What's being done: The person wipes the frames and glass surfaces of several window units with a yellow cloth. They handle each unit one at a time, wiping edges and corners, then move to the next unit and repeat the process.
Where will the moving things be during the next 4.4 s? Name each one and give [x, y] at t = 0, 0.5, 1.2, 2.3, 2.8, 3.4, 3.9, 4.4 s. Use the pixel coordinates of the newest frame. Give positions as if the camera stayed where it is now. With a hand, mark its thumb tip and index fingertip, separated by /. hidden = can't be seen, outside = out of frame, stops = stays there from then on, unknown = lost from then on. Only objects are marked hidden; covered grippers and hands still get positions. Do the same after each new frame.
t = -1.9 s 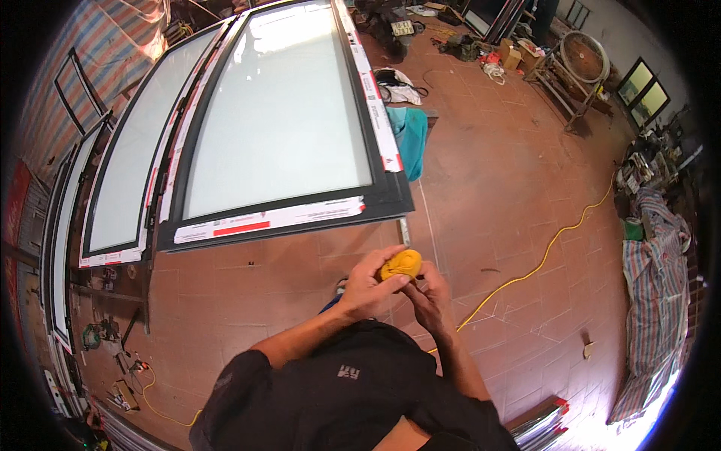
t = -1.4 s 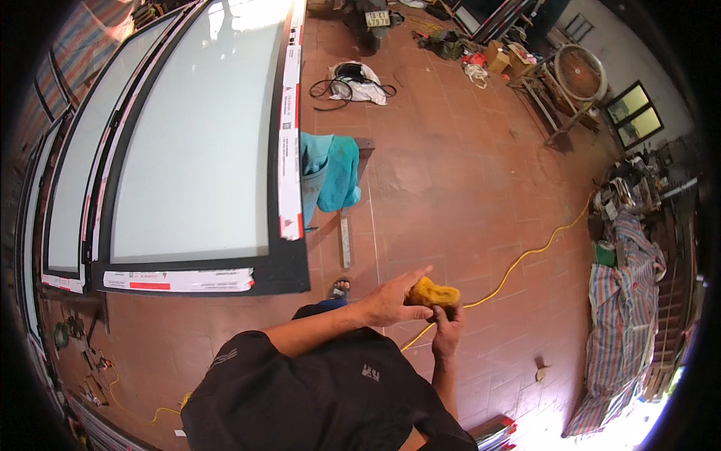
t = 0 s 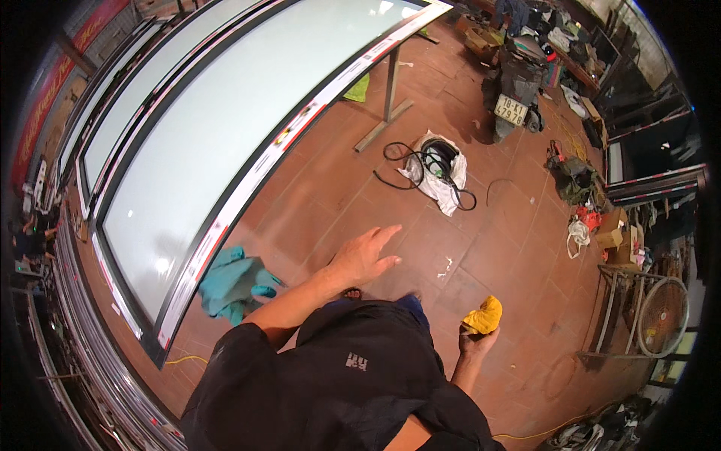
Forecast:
yellow cloth: [484, 316] [517, 164] [529, 83] [542, 75] hidden hidden hidden hidden
left hand: [394, 262]/[396, 227] [425, 181]/[410, 159] [419, 49]/[411, 36] [411, 34]/[392, 30] [413, 32]/[395, 30] stops
right hand: [498, 319]/[488, 308] [533, 160]/[518, 152] [542, 82]/[533, 79] [552, 69]/[555, 80] [533, 31]/[536, 33] [453, 17]/[451, 21] [431, 11]/[426, 16] [431, 13]/[424, 19]

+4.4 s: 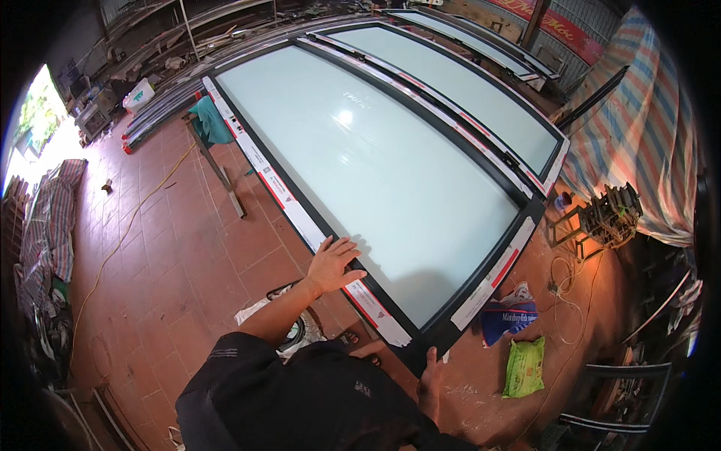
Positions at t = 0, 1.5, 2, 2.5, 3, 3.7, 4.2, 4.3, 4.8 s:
left hand: [363, 276]/[358, 253] [226, 358]/[231, 361] [172, 286]/[176, 292] [162, 280]/[168, 286] [120, 228]/[122, 234] [153, 168]/[154, 172] [185, 102]/[185, 106] [195, 87]/[196, 91] [205, 94]/[204, 97]
right hand: [433, 347]/[441, 344] [318, 227]/[342, 203] [256, 164]/[281, 143] [172, 173]/[182, 157] [170, 145]/[181, 136] [218, 77]/[229, 73] [228, 84]/[235, 82] [230, 82]/[236, 82] [263, 60]/[271, 59]

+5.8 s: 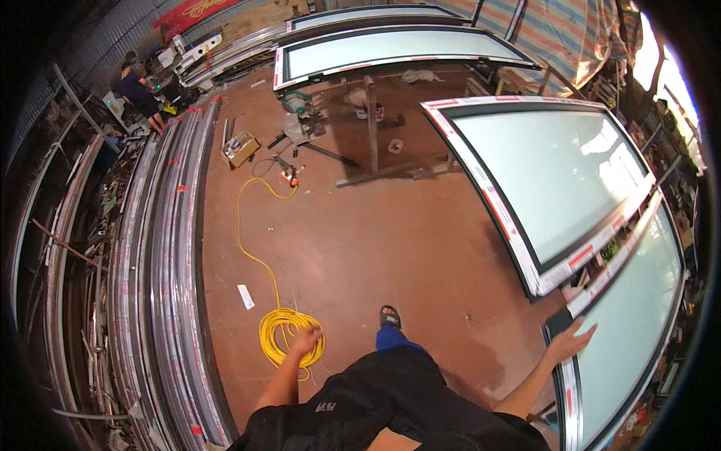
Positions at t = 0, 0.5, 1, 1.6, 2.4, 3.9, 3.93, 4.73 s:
left hand: [323, 331]/[319, 331] [290, 335]/[294, 340] [234, 235]/[236, 242] [232, 221]/[234, 226] [199, 146]/[200, 151] [165, 75]/[161, 72] [164, 70]/[159, 67] [203, 147]/[202, 152]
right hand: [582, 319]/[596, 325] [346, 155]/[358, 138] [303, 158]/[315, 145] [274, 80]/[282, 71] [306, 90]/[317, 74] [203, 104]/[215, 105] [203, 104]/[215, 105] [207, 106]/[215, 111]

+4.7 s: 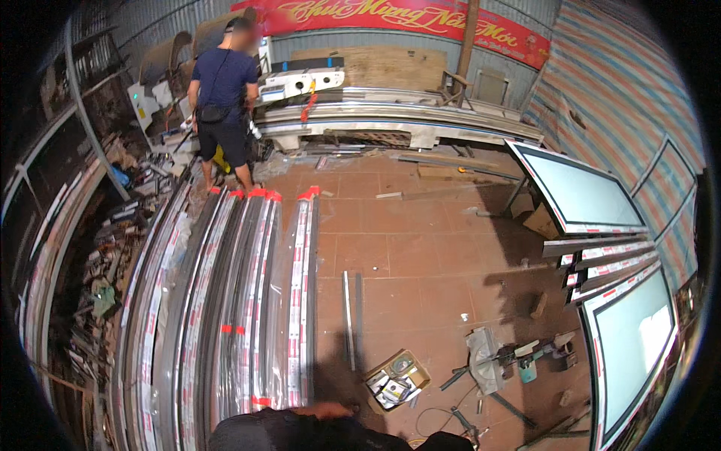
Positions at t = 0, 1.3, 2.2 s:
left hand: [348, 404]/[343, 409] [273, 93]/[261, 75] outside
right hand: [410, 379]/[417, 378] outside unknown

